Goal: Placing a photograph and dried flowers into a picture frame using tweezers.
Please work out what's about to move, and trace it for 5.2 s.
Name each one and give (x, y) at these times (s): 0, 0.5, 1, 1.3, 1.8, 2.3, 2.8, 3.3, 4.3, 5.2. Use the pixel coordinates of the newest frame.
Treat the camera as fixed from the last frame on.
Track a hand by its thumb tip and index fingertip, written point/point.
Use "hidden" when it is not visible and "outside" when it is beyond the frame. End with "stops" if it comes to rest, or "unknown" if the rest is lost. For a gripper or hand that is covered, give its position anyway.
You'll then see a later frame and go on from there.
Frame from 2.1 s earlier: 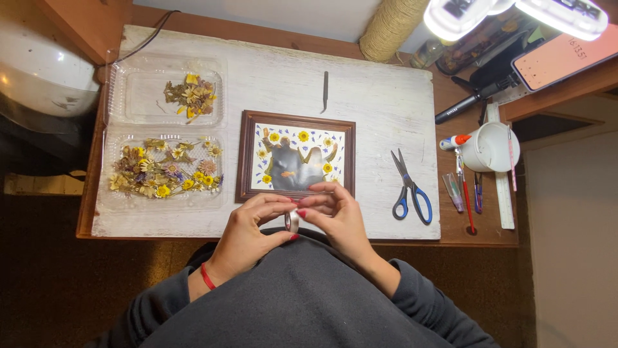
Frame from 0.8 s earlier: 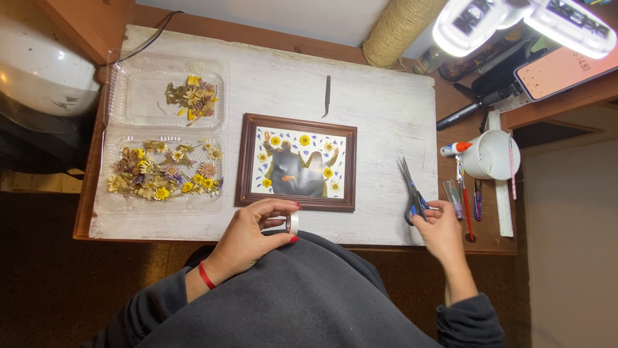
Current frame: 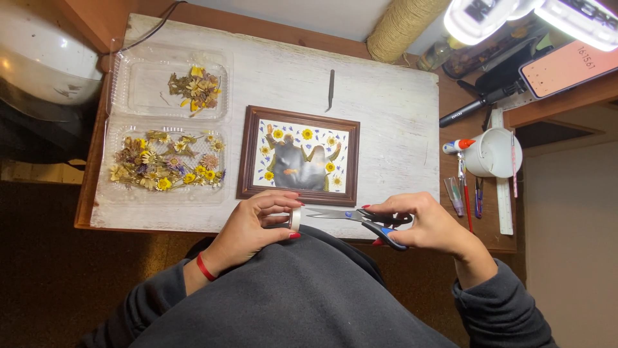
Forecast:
small roll of white tape: (295, 219) (297, 222) (296, 226) (296, 226) (295, 225) (295, 225) (295, 225) (295, 225) (294, 213) (297, 87)
scissors with blue and black handles: (355, 216) (348, 215) (344, 216) (341, 215) (339, 215) (338, 215) (339, 215) (338, 216) (339, 212) (418, 187)
left hand: (293, 234)/(301, 207) (295, 236)/(304, 209) (296, 241)/(303, 213) (295, 241)/(303, 214) (295, 240)/(303, 213) (296, 240)/(303, 213) (295, 240)/(304, 213) (296, 240)/(303, 212) (294, 231)/(300, 198) (299, 99)/(305, 74)
right hand: (390, 236)/(366, 208) (379, 234)/(358, 208) (375, 233)/(355, 209) (374, 234)/(352, 208) (372, 234)/(350, 208) (372, 234)/(350, 209) (373, 233)/(350, 208) (372, 233)/(350, 209) (362, 238)/(340, 208) (408, 214)/(428, 198)

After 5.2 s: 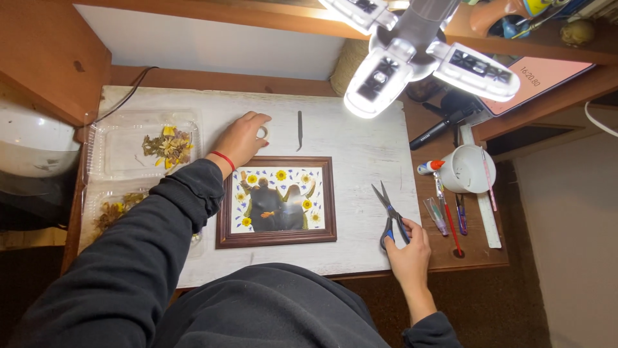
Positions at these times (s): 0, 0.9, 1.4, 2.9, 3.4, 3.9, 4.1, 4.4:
left hand: (266, 142)/(269, 119) (251, 215)/(319, 206) (252, 216)/(318, 205) (258, 216)/(319, 207) (260, 219)/(317, 207) (263, 220)/(318, 206) (255, 211)/(319, 206) (244, 196)/(316, 203)
right hand: (387, 238)/(405, 220) (330, 216)/(314, 214) stops

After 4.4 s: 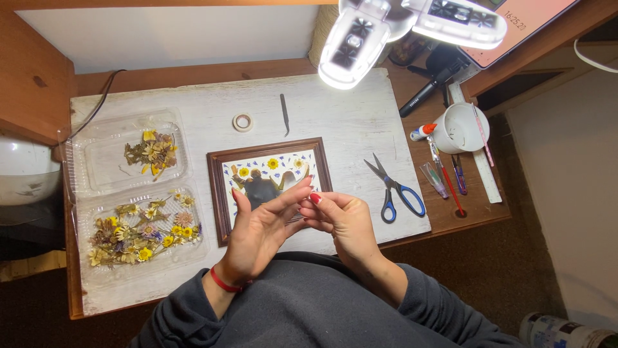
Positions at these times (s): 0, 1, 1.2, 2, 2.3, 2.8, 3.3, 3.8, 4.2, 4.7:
curved metal tweezers: (285, 114) (285, 114) (285, 114) (263, 109) (257, 127) (252, 143) (251, 145) (248, 142) (249, 144) (278, 125)
left hand: (232, 192)/(309, 186) (174, 197)/(249, 179) (177, 221)/(232, 187) (268, 237)/(246, 190) (273, 231)/(253, 186) (279, 222)/(259, 178) (278, 222)/(258, 178) (278, 220)/(257, 179) (278, 221)/(257, 180) (266, 215)/(244, 175)
right hand: (320, 196)/(307, 198) (357, 175)/(364, 180) (336, 145)/(337, 142) (282, 118)/(288, 117) (282, 135)/(281, 120) (270, 155)/(270, 153) (270, 156)/(269, 153) (269, 155)/(266, 148) (267, 156)/(266, 151) (290, 132)/(295, 128)

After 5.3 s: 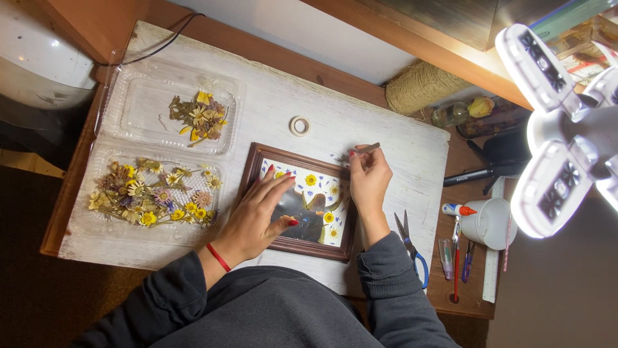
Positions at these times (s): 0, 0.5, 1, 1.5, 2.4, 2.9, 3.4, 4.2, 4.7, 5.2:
curved metal tweezers: (359, 152) (343, 165) (345, 171) (346, 171) (348, 163) (324, 148) (320, 150) (321, 151) stops
left hand: (295, 225)/(292, 178) (229, 164)/(298, 164) (227, 165)/(305, 166) (228, 168)/(306, 169) (236, 171)/(294, 164) (287, 206)/(288, 188) (298, 207)/(296, 183) (301, 208)/(300, 181) (302, 212)/(299, 181) (305, 216)/(296, 181)
right hand: (355, 156)/(357, 150) (344, 165)/(340, 164) (333, 173)/(336, 167) (331, 174)/(334, 168) (331, 168)/(333, 165) (320, 161)/(320, 153) (316, 162)/(318, 154) (315, 163)/(318, 157) (314, 164)/(319, 159) (316, 167)/(322, 164)

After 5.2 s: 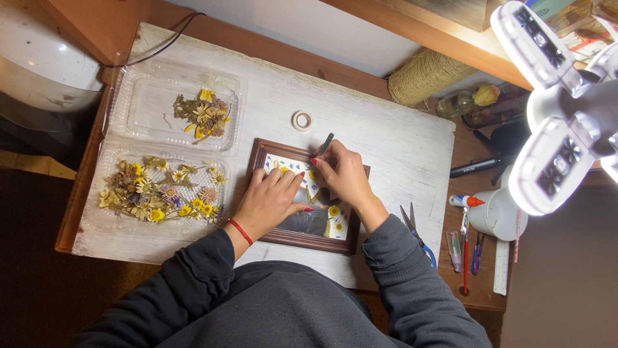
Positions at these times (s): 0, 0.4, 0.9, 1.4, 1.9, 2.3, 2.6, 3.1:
curved metal tweezers: (323, 148) (323, 150) (324, 151) (354, 146) (379, 163) (392, 170) (396, 172) (398, 155)
left hand: (307, 209)/(297, 175) (307, 209)/(298, 175) (308, 210)/(301, 174) (306, 213)/(305, 178) (307, 215)/(303, 176) (297, 215)/(301, 208) (305, 222)/(294, 219) (332, 205)/(325, 171)
right hand: (317, 160)/(323, 158) (318, 160)/(321, 154) (319, 160)/(323, 157) (345, 156)/(348, 147) (371, 167)/(370, 164) (385, 173)/(381, 170) (387, 175)/(386, 170) (389, 161)/(389, 159)

